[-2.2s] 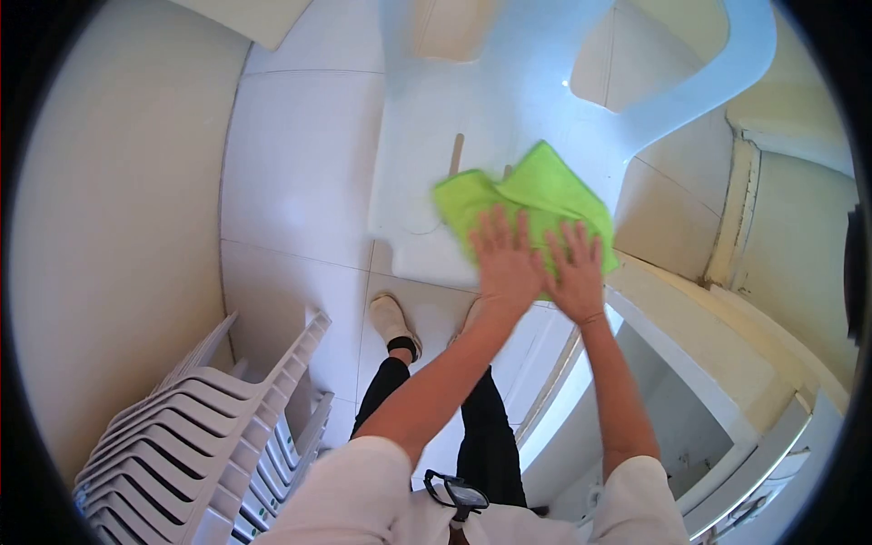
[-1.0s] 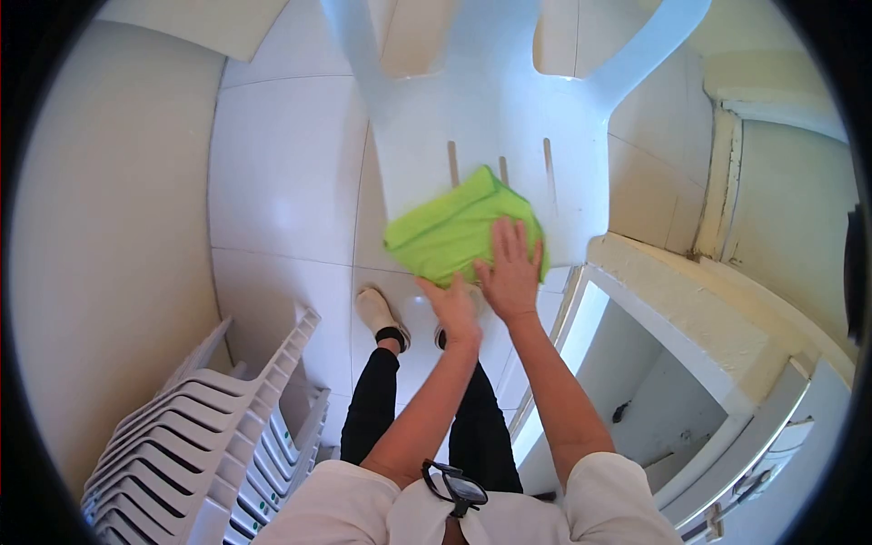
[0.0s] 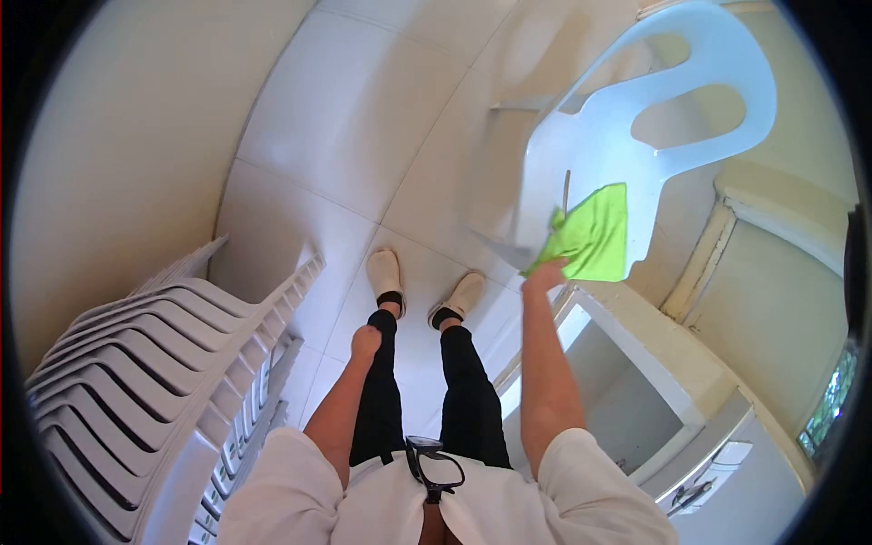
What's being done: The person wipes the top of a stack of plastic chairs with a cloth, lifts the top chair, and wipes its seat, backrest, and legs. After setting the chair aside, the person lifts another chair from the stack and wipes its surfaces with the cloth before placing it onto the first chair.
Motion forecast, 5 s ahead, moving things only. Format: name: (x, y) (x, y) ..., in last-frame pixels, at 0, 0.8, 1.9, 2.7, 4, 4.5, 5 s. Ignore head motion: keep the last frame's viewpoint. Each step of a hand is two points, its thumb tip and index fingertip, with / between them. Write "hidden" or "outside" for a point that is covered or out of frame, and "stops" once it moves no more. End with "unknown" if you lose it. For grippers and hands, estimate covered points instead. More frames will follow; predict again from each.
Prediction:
green cleaning cloth: (589, 236) (443, 316) (276, 271) (460, 153) hidden hidden hidden
white plastic chair: (602, 147) (719, 233) (716, 181) (705, 127) stops
left hand: (375, 325)/(373, 329) (458, 231)/(489, 246) (231, 203)/(255, 203) (435, 55)/(443, 70) unknown
right hand: (565, 255)/(551, 261) (435, 346)/(435, 303) (759, 232)/(776, 206) (800, 135)/(806, 135) unknown

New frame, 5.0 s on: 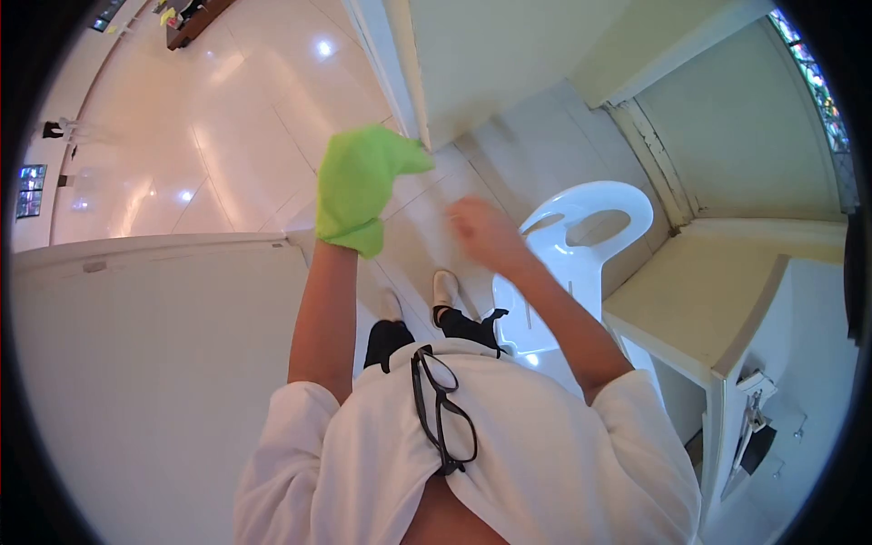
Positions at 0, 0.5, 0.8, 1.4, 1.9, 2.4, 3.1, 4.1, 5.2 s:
green cleaning cloth: (360, 184) (421, 180) (435, 205) (412, 191) (490, 244) (532, 281) (538, 291) (494, 301) (464, 247)
white plastic chair: (556, 259) (562, 266) (560, 272) (585, 295) (578, 280) (542, 293) (532, 287) (511, 280) (511, 280)
left hand: (384, 156)/(379, 131) (433, 158)/(450, 140) (453, 209)/(464, 193) (432, 178)/(451, 181) (513, 261)/(529, 255) (538, 296)/(555, 299) (544, 312)/(554, 305) (500, 301)/(503, 304) (419, 170)/(433, 156)
right hand: (455, 219)/(451, 209) (504, 217)/(515, 222) (513, 218)/(528, 215) (624, 274)/(622, 267) (645, 373)/(642, 354) (562, 390)/(563, 384) (533, 388)/(544, 381) (488, 334)/(493, 329) (447, 250)/(454, 238)

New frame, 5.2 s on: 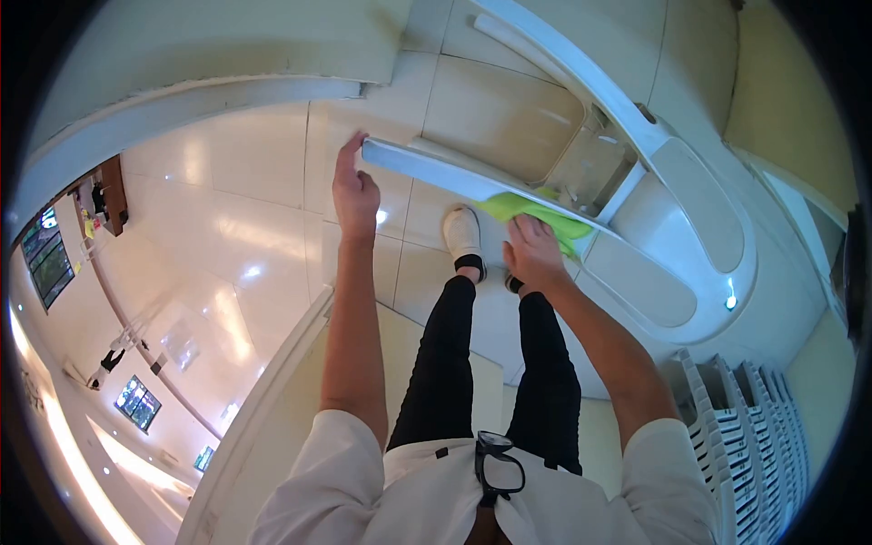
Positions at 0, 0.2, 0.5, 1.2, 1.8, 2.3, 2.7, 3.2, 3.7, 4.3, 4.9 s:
green cleaning cloth: (534, 218) (450, 188) (480, 197) (455, 200) (659, 194) (530, 33) (603, 110) (703, 213) (682, 228) (676, 216) (717, 286)
left hand: (355, 172)/(350, 132) (361, 162)/(367, 132) (370, 144)/(371, 129) (379, 159)/(383, 154) (450, 14)/outside outside outside (573, 60)/(579, 13) (619, 243)/(595, 229) (641, 220)/(644, 189) (637, 224)/(654, 191)
right hand: (510, 241)/(509, 215) (427, 217)/(416, 187) (489, 229)/(476, 199) (462, 228)/(439, 207) (705, 202)/(709, 187) (502, 30)/(510, 24) (597, 110)/(601, 92) (713, 224)/(723, 201) (673, 246)/(691, 224) (654, 233)/(680, 213) (718, 312)/(734, 304)

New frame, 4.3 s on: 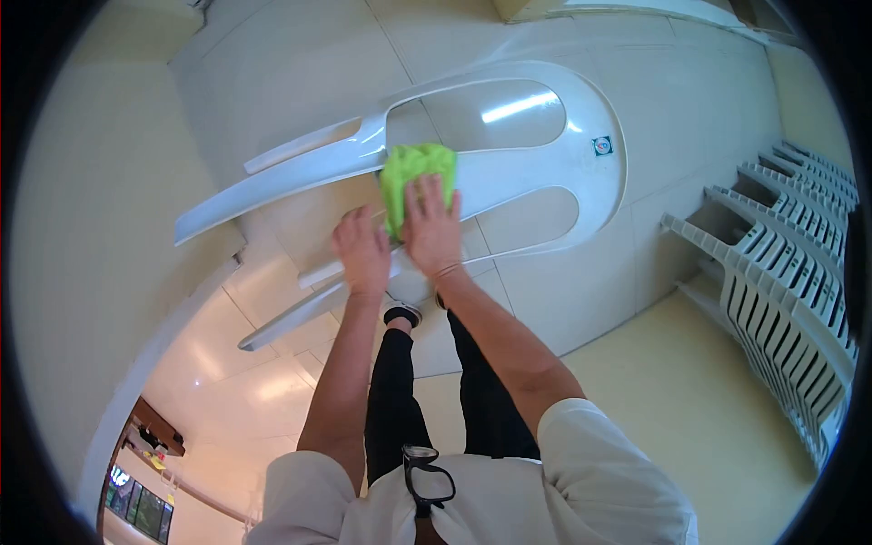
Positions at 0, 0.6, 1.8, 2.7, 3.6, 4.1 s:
green cleaning cloth: (416, 184) (557, 175) (322, 128) (535, 153) (501, 253) (530, 90)
left hand: (384, 225)/(365, 201) (398, 222)/(383, 186) (388, 248)/(336, 212) (393, 255)/(351, 211) (391, 260)/(349, 218) (380, 269)/(348, 233)
right hand: (409, 219)/(414, 180) (585, 195)/(595, 170) (295, 159)/(302, 147) (539, 205)/(567, 192) (533, 244)/(522, 232) (591, 130)/(593, 128)

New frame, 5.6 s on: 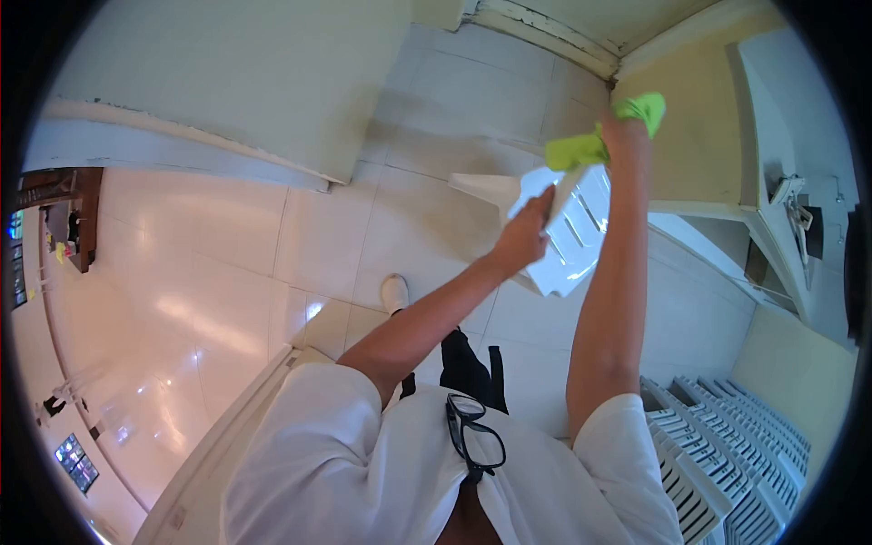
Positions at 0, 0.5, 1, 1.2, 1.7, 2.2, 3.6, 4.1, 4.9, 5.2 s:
green cleaning cloth: (609, 131) (614, 142) (559, 226) (523, 150) (516, 35) (485, 85) (498, 148) (472, 223) (531, 260) (531, 270)
white plastic chair: (565, 202) (520, 164) (479, 146) stops
left hand: (553, 241)/(550, 185) (472, 156)/(467, 131) (442, 70)/(430, 27) (507, 159)/(535, 111) (498, 17)/(502, 3) (468, 97)/(474, 88) (514, 149)/(517, 141) (482, 240)/(489, 232) (532, 274)/(542, 266) (538, 295)/(551, 281)
right hand: (605, 112)/(619, 127) (674, 143)/(665, 144) (567, 215)/(564, 200) (556, 181)/(531, 159) (556, 26)/(559, 4) (489, 102)/(488, 86) (526, 155)/(524, 149) (486, 254)/(489, 243) (551, 268)/(550, 265) (551, 279)/(541, 272)

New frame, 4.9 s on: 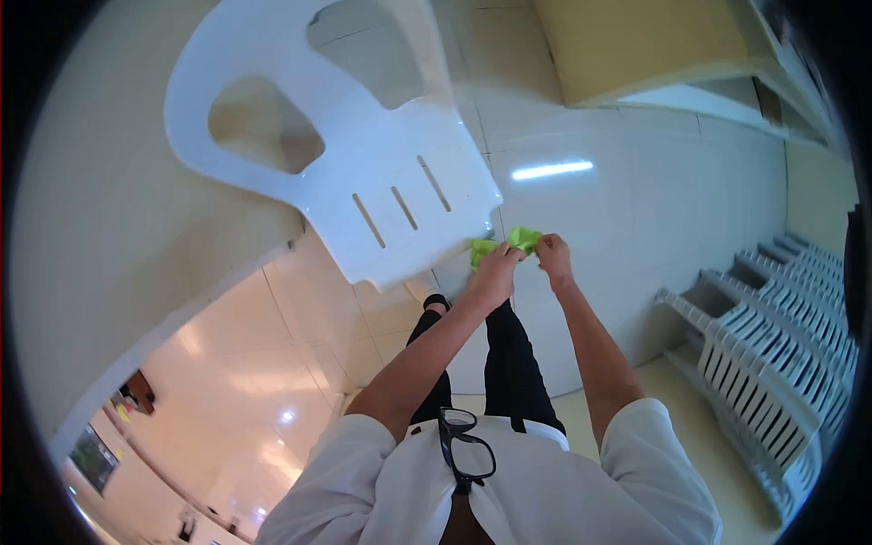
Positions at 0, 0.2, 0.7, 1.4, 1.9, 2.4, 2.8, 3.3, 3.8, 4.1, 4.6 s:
green cleaning cloth: (504, 247) (509, 261) (509, 203) (492, 200) (492, 203) (477, 202) (471, 199) (426, 211) (311, 268) (319, 273) (340, 255)
left hand: (508, 271)/(518, 255) (530, 288)/(539, 264) (504, 226)/(512, 215) (500, 213)/(497, 207) (501, 226)/(494, 215) (484, 222)/(483, 214) (468, 216)/(465, 211) (427, 267)/(426, 247) (329, 276)/(321, 277) (325, 273)/(329, 266) (333, 257)/(341, 254)
right hand: (536, 240)/(535, 236) (541, 257)/(526, 252) (494, 229)/(496, 216) (466, 204)/(471, 194) (464, 221)/(469, 206) (445, 221)/(451, 209) (452, 207)/(456, 199) (428, 257)/(419, 237) (339, 276)/(320, 273) (329, 278)/(313, 280) (325, 295)/(313, 293)

